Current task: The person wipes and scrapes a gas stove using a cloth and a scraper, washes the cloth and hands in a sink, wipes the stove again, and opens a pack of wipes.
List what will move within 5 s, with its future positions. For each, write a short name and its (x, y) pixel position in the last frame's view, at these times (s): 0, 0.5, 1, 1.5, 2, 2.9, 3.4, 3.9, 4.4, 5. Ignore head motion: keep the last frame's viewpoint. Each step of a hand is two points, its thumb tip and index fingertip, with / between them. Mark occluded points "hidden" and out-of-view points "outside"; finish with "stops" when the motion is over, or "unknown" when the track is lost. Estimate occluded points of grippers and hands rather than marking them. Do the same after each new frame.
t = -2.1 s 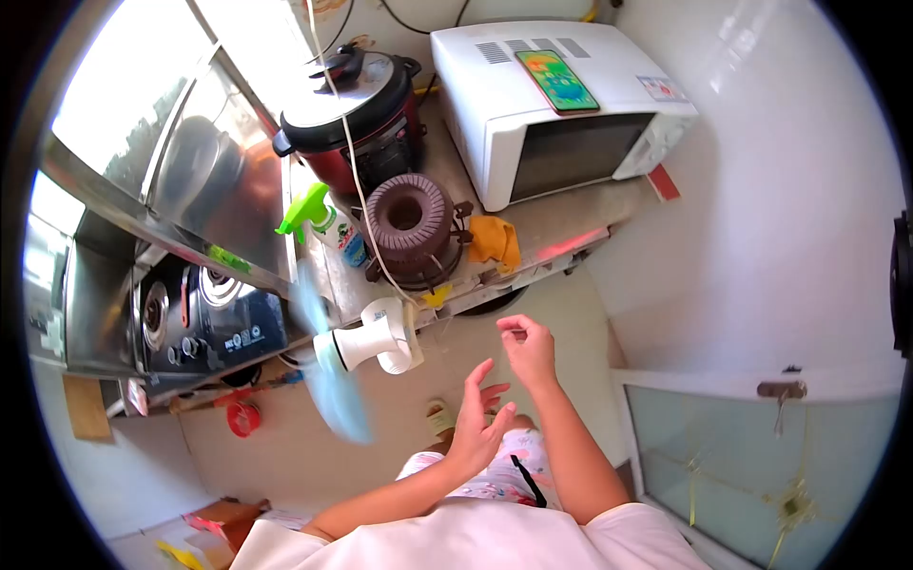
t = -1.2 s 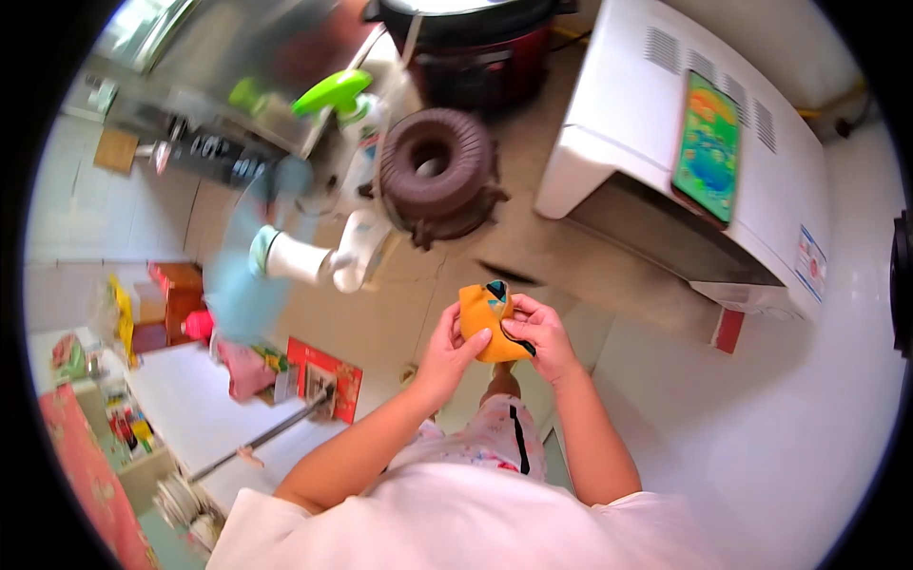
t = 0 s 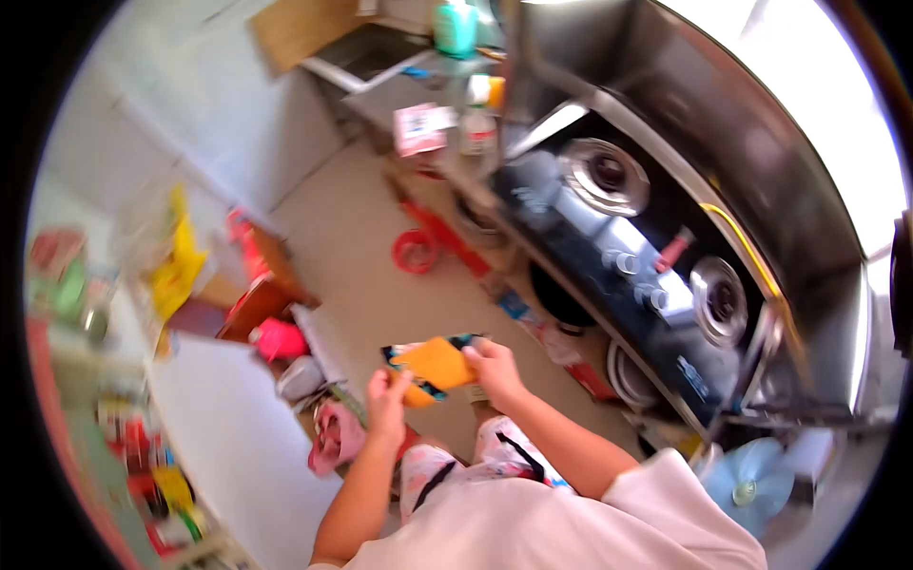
orange cloth with teal pattern: (432, 366) (590, 285) (728, 315) (721, 296) (718, 267) (708, 232) (724, 231) (761, 274) (770, 293) (760, 266)
red-handled metal scraper: (673, 249) (673, 249) (673, 249) (673, 249) (661, 218) (653, 221) stops
left hand: (406, 373)/(405, 364) (579, 325)/(593, 291) (690, 304)/(696, 300) (687, 272)/(693, 272) (663, 240)/(674, 232) (673, 230)/(681, 231) (701, 243)/(710, 240) (729, 266)/(737, 259) (749, 291)/(754, 277) (741, 283)/(746, 274)
right hand: (460, 351)/(459, 352) (594, 320)/(582, 302) (708, 336)/(717, 331) (692, 312)/(704, 311) (694, 281)/(701, 281) (684, 241)/(685, 235) (703, 244)/(706, 230) (750, 287)/(755, 277) (751, 308)/(760, 294) (739, 279)/(744, 266)

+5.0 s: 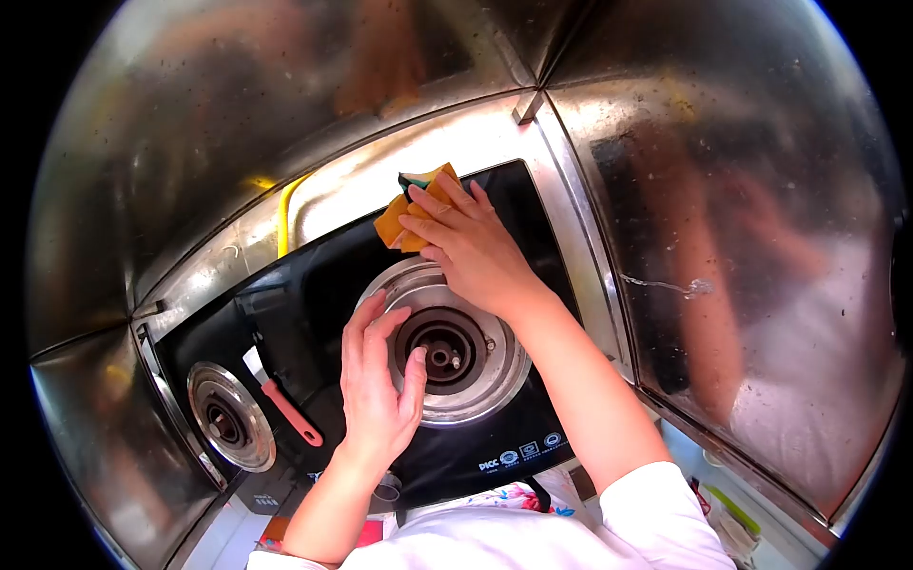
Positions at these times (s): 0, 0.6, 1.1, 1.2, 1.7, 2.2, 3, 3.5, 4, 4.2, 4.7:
orange cloth with teal pattern: (415, 208) (441, 250) (496, 219) (505, 216) (541, 391) (543, 401) (445, 510) (517, 550) (488, 551) (461, 442) (450, 411)
left hand: (414, 351)/(404, 313) (418, 367)/(412, 329) (432, 373)/(423, 338) (433, 377)/(425, 340) (444, 422)/(447, 390) (373, 447)/(374, 421) (464, 538)/(459, 522) (506, 565)/(496, 542) (450, 565)/outside (408, 496)/(422, 493) (434, 458)/(430, 424)
right hand: (424, 256)/(403, 223) (456, 289)/(438, 275) (509, 212)/(485, 187) (510, 222)/(479, 201) (546, 402)/(529, 382) (556, 423)/(546, 412) (472, 519)/(457, 521) (531, 550)/(544, 534) (533, 535)/(520, 543) (519, 460)/(504, 445) (471, 432)/(461, 417)

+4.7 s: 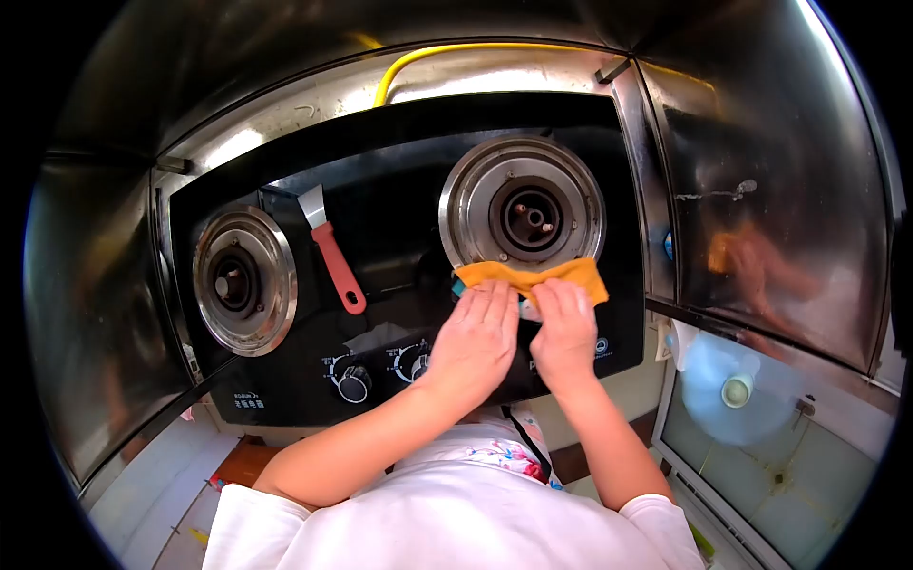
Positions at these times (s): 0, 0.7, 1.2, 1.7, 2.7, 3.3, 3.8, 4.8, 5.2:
orange cloth with teal pattern: (529, 281) (511, 279) (445, 211) (459, 171) (455, 170) (504, 132) (581, 168) (601, 210) (584, 220)
left hand: (502, 333)/(509, 290) (503, 331)/(501, 286) (459, 272)/(462, 230) (470, 240)/(467, 175) (473, 246)/(474, 188) (511, 193)/(509, 149) (584, 190)/(591, 181) (591, 203)/(598, 201) (581, 253)/(584, 247)
right hand: (541, 312)/(538, 290) (524, 322)/(517, 289) (463, 300)/(465, 248) (515, 268)/(500, 262) (467, 167)/(461, 134) (512, 143)/(523, 130) (586, 190)/(598, 183) (600, 224)/(618, 237) (583, 263)/(595, 281)

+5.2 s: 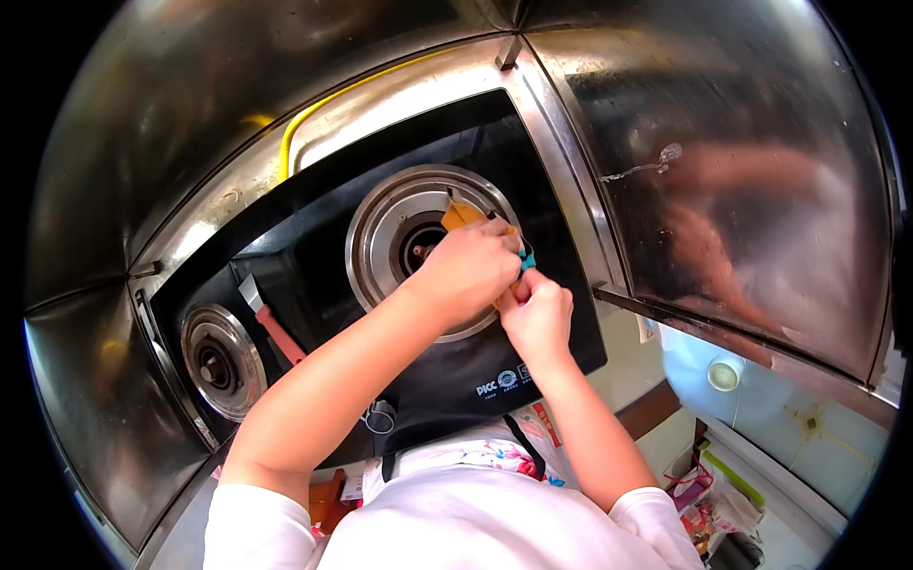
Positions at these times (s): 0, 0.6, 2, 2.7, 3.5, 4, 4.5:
orange cloth with teal pattern: (492, 239) (486, 359) (456, 355) (476, 356) (454, 320) (385, 314) (480, 277)
left hand: (494, 277)/(497, 269) (431, 363)/(451, 338) (411, 384)/(415, 367) (418, 394)/(415, 382) (429, 362)/(446, 334) (380, 346)/(387, 316) (449, 339)/(465, 308)
right hand: (502, 285)/(519, 300) (499, 337)/(499, 348) (506, 349)/(516, 346) (528, 382)/(535, 359) (474, 330)/(471, 321) (406, 340)/(406, 328) (493, 296)/(486, 278)

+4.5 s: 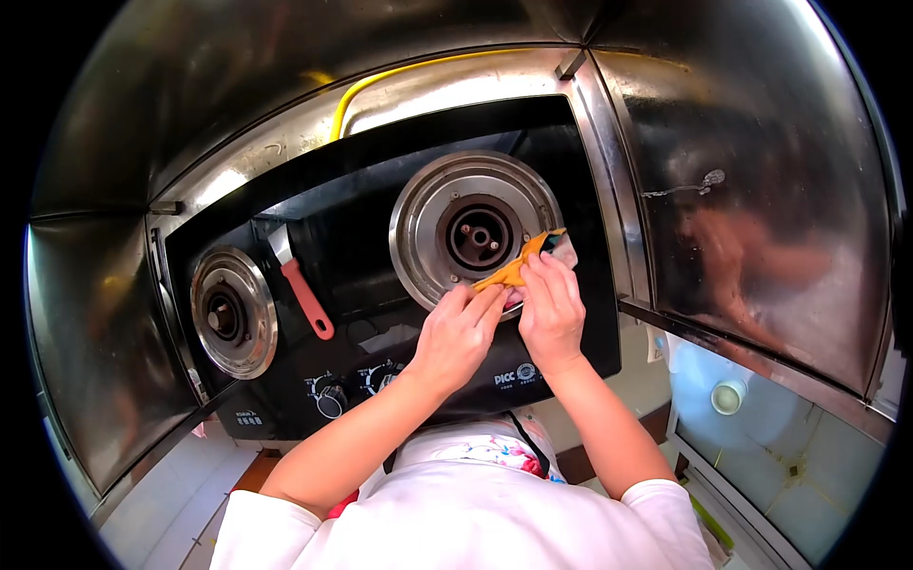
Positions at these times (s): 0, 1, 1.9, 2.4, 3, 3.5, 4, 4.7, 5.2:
orange cloth with teal pattern: (522, 265) (399, 263) (417, 201) (474, 160) (501, 167) (553, 209) (560, 270) (489, 325) (444, 397)
left hand: (481, 321)/(504, 292) (407, 307)/(401, 270) (405, 243)/(434, 208) (462, 174)/(491, 164) (484, 180)/(512, 169) (534, 232)/(551, 231) (547, 302)/(559, 293) (520, 379)/(522, 352) (421, 426)/(432, 413)
right hand: (530, 286)/(528, 267) (425, 314)/(426, 279) (519, 243)/(518, 230) (564, 224)/(563, 211) (582, 244)/(589, 231) (584, 258)/(590, 240) (595, 273)/(598, 258) (526, 354)/(506, 331) (462, 405)/(449, 391)

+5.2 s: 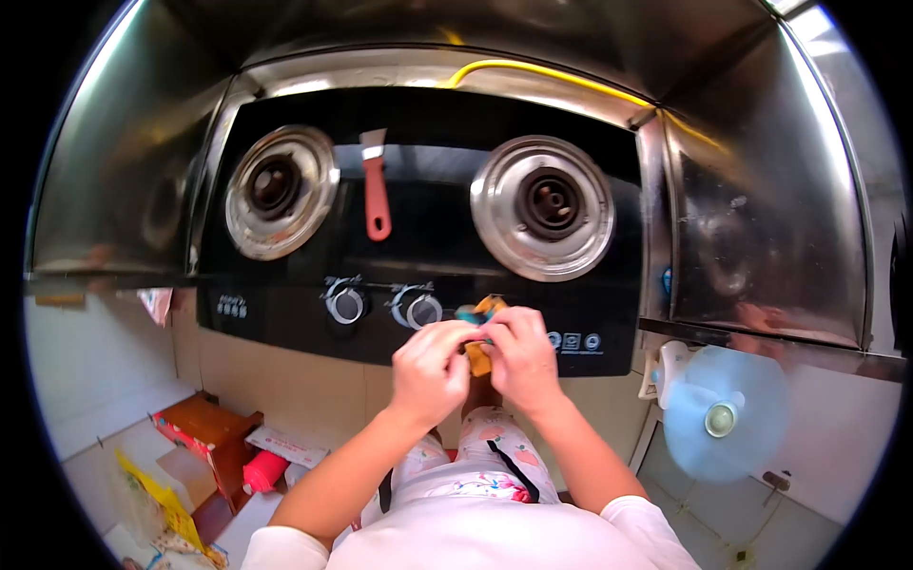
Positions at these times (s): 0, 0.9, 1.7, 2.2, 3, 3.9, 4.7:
orange cloth with teal pattern: (482, 328) (501, 121) (468, 283) (468, 316) (411, 362) (420, 346) (272, 353)
left hand: (451, 349)/(474, 332) (386, 235)/(354, 219) (419, 380)/(417, 384) (425, 401)/(446, 392) (407, 350)/(443, 358) (370, 331)/(413, 346) (278, 359)/(293, 354)
right hand: (488, 352)/(484, 328) (518, 134)/(500, 107) (485, 293)/(467, 279) (477, 339)/(460, 321) (410, 385)/(399, 368) (421, 362)/(421, 335) (288, 359)/(272, 345)

